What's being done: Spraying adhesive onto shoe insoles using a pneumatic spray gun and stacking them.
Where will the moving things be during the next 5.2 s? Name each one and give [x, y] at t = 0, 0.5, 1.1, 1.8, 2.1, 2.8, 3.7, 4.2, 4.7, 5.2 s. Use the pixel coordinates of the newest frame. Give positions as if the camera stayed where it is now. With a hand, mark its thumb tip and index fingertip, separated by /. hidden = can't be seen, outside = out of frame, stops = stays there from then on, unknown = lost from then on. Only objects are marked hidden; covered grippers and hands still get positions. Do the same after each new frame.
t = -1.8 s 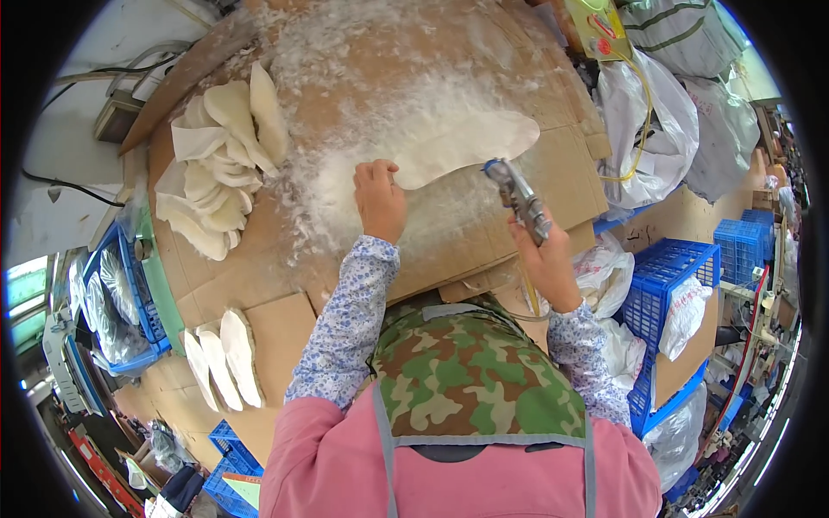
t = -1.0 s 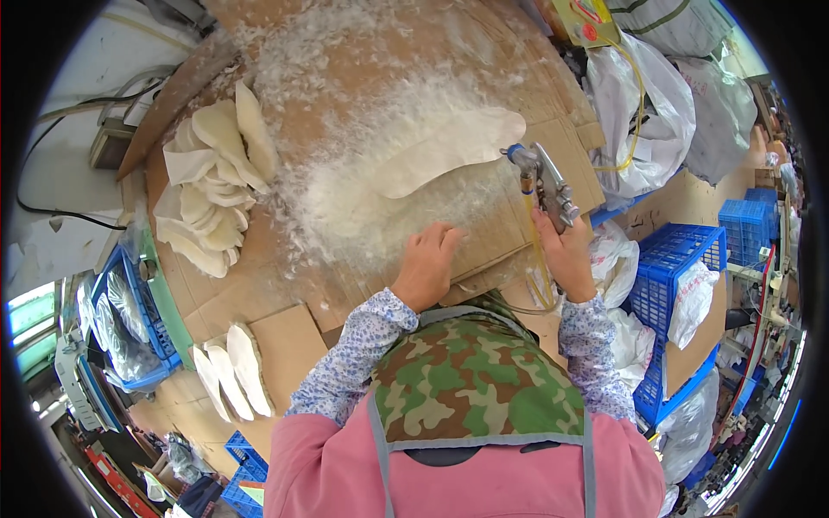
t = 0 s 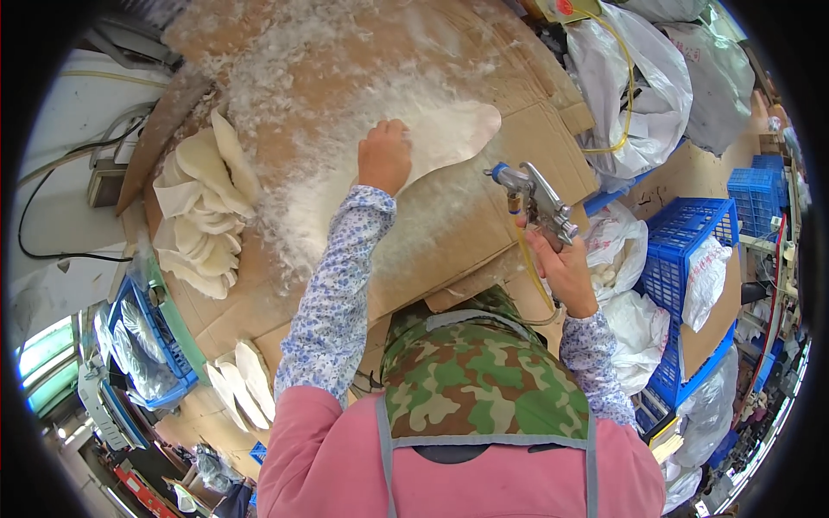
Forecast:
metal spray gun with blue nozzle: [540, 203] [548, 196] [489, 220] [518, 226] [534, 215] [617, 229] [611, 198] [611, 194] [602, 189] [588, 179]
left hand: [397, 137]/[398, 134] [349, 153]/[368, 163] [365, 182]/[364, 179] [380, 174]/[380, 173] [387, 183]/[418, 170] [521, 158]/[511, 170] [472, 47]/[464, 50] [444, 31]/[433, 45] [416, 46]/[413, 21] [353, 69]/[351, 67]
right hand: [529, 233]/[523, 219] [534, 231]/[528, 220] [487, 256]/[479, 236] [509, 261]/[506, 238] [522, 253]/[517, 235] [597, 253]/[592, 240] [597, 224]/[593, 210] [597, 222]/[592, 209] [590, 218]/[584, 208] [577, 209]/[569, 199]

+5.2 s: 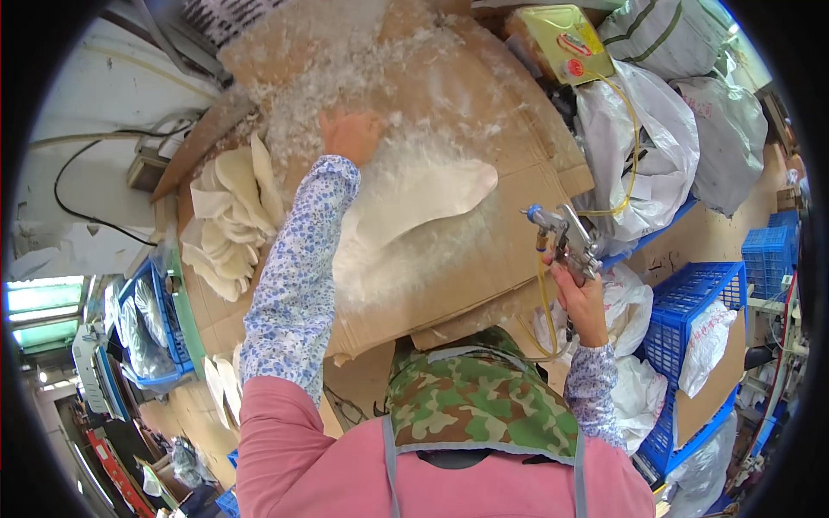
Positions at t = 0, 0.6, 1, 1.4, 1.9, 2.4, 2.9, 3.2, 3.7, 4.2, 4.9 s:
metal spray gun with blue nozzle: [569, 240] [541, 206] [528, 211] [523, 222] [508, 224] [459, 237] [409, 260] [435, 242] [491, 216] [450, 250] [579, 223]
plain white fleece insole: [425, 198] [432, 203] [432, 205] [431, 204] [430, 202] [423, 202] [429, 202] [427, 203] [431, 202] [429, 201] [414, 161]
left hand: [375, 123]/[375, 121] [478, 222]/[487, 197] [480, 221]/[487, 199] [477, 225]/[486, 201] [460, 243]/[463, 219] [370, 245]/[358, 228] [369, 240]/[366, 230] [370, 240]/[364, 225] [373, 240]/[365, 223] [367, 240]/[362, 224] [367, 189]/[374, 159]
right hand: [555, 267]/[549, 257] [529, 239]/[528, 226] [521, 238]/[528, 228] [517, 248]/[525, 241] [502, 252]/[510, 243] [458, 266]/[465, 257] [416, 285]/[419, 269] [436, 269]/[440, 257] [484, 245]/[489, 237] [455, 274]/[460, 261] [568, 244]/[563, 235]

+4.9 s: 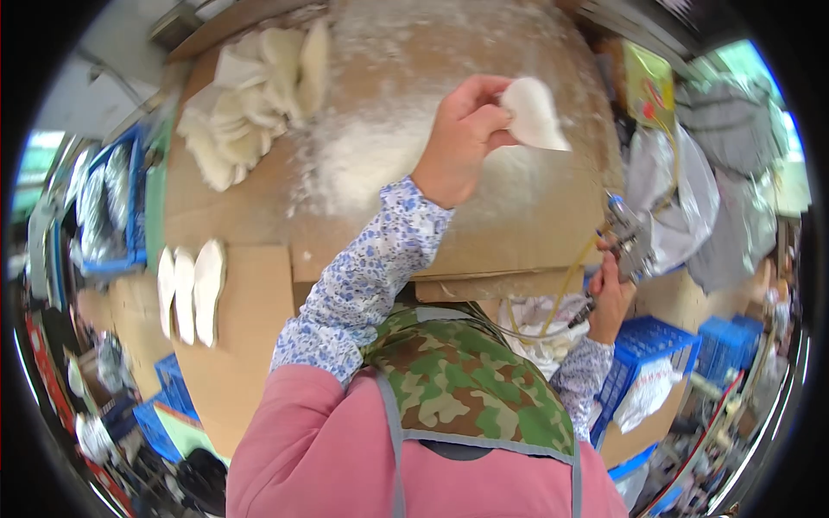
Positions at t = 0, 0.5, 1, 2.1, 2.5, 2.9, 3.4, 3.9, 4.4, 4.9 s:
metal spray gun with blue nozzle: [628, 240] [585, 207] [492, 170] [489, 189] [497, 190] [492, 200] [549, 243] [613, 239] [516, 235] [605, 270]
plain white fleece insole: [534, 114] [210, 248] [252, 288] [236, 289] stops
white fleece insole with red stamp: [293, 63] [293, 63] [293, 63] [293, 63] [293, 63] [293, 63] [293, 58] [468, 88] [479, 177] [491, 180]
left hand: [506, 114]/[518, 91] [190, 293]/[183, 264] [237, 346]/[233, 339] [171, 156]/[170, 157] [156, 158]/[153, 158] [207, 86]/[209, 83] [304, 97]/[313, 91] [420, 35]/[422, 10] [414, 170]/[407, 149] [441, 141]/[436, 122]
right hand: [613, 253]/[609, 243] [569, 235]/[568, 215] [484, 204]/[481, 181] [477, 220]/[479, 222] [480, 218]/[487, 206] [473, 226]/[482, 213] [524, 262]/[536, 247] [591, 258]/[593, 238] [514, 268]/[510, 255] [578, 286]/[578, 272]

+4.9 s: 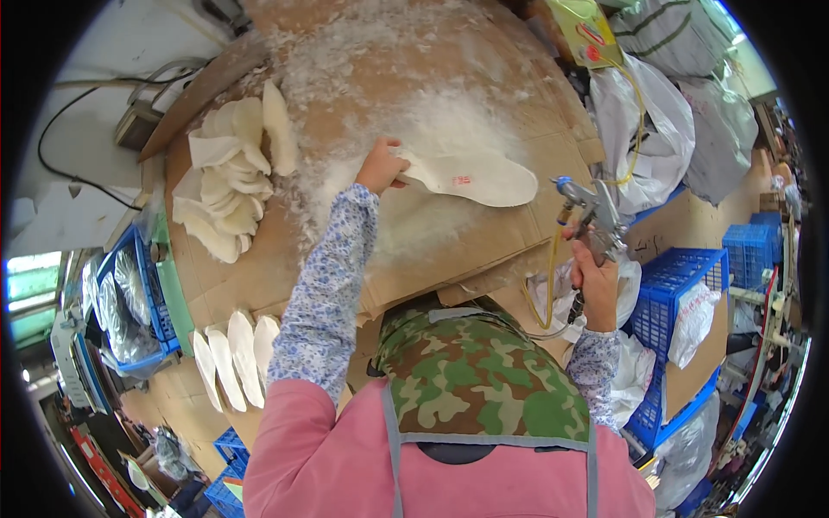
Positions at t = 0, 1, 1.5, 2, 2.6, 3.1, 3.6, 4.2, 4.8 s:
metal spray gun with blue nozzle: [596, 218] [524, 220] [559, 218] [554, 215] [537, 215] [478, 227] [438, 241] [525, 211] [464, 235]
white fleece insole with red stamp: [466, 176] [447, 179] [445, 181] stops
left hand: [406, 159]/[396, 143] [386, 217]/[387, 195] [372, 213]/[372, 188] [466, 212]/[490, 190] [447, 219]/[468, 195] [379, 245]/[397, 218] [368, 255]/[385, 227] [374, 239]/[381, 218] [365, 225]/[360, 199]
right hand: [577, 242]/[573, 229] [525, 248]/[523, 237] [545, 249]/[547, 233] [547, 241]/[550, 228] [530, 240]/[536, 232] [481, 254]/[485, 240] [445, 267]/[448, 250] [516, 240]/[522, 232] [472, 261]/[476, 246]

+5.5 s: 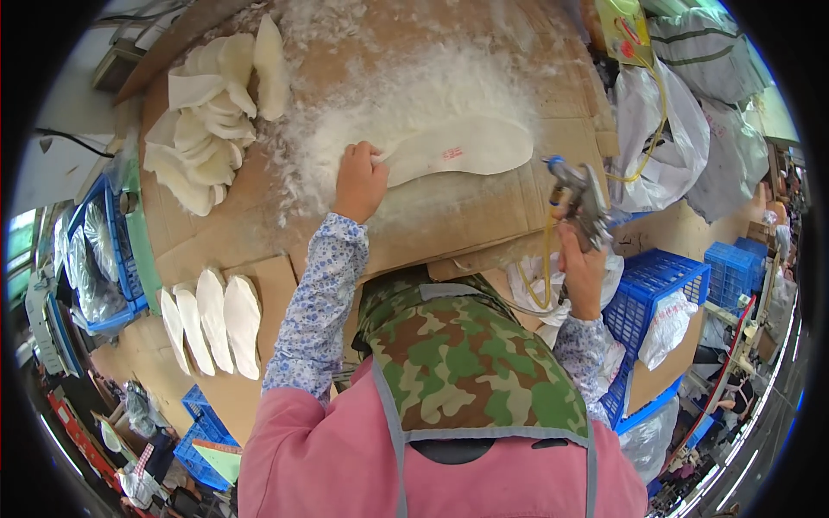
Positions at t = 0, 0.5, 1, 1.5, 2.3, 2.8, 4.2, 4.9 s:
metal spray gun with blue nozzle: [582, 202] [593, 177] [462, 190] [336, 253] [336, 371] [368, 267] [605, 237] [588, 219]
white fleece insole with red stamp: [453, 148] [347, 221] [287, 329] stops
plain white fleece insole: [194, 89] hidden hidden hidden hidden hidden [312, 5] [470, 152]
left hand: [379, 167]/[378, 155] [303, 276]/[293, 262] [280, 373]/[273, 368] [281, 388]/[272, 389] [401, 409]/[386, 413] [337, 376]/[323, 366] outside [403, 195]/[389, 166]
right hand: [561, 228]/[561, 218] [579, 207]/[576, 184] [464, 226]/[457, 200] [358, 287]/[344, 262] [368, 373]/[358, 367] [406, 303]/[387, 296] [586, 266]/[583, 249] [574, 249]/[570, 229]

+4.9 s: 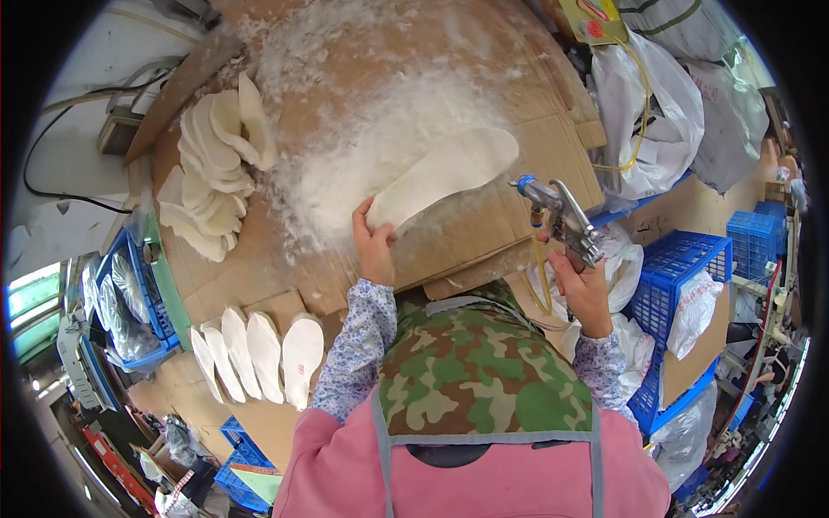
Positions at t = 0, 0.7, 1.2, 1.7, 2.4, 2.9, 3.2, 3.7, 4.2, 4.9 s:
metal spray gun with blue nozzle: [563, 220] [518, 211] [432, 253] [443, 248] [532, 189] [514, 211] [507, 219] [605, 178] [527, 178] [354, 244]
plain white fleece insole: [444, 172] [437, 181] [440, 180] [440, 180] [442, 181] [441, 181] [442, 180] [417, 177] [203, 396] [213, 455]
left hand: [388, 224]/[372, 199] [373, 227]/[363, 208] [378, 228]/[365, 215] [378, 227]/[363, 213] [372, 230]/[361, 212] [371, 227]/[364, 211] [374, 226]/[368, 211] [363, 211]/[354, 182] [194, 436]/[174, 416] [211, 483]/[203, 475]
right hand: [552, 253]/[547, 233] [513, 243]/[518, 230] [447, 282]/[446, 260] [453, 275]/[454, 257] [525, 219]/[529, 210] [513, 240]/[519, 228] [507, 248]/[512, 234] [594, 211]/[588, 190] [527, 221]/[515, 192] [379, 286]/[371, 258]

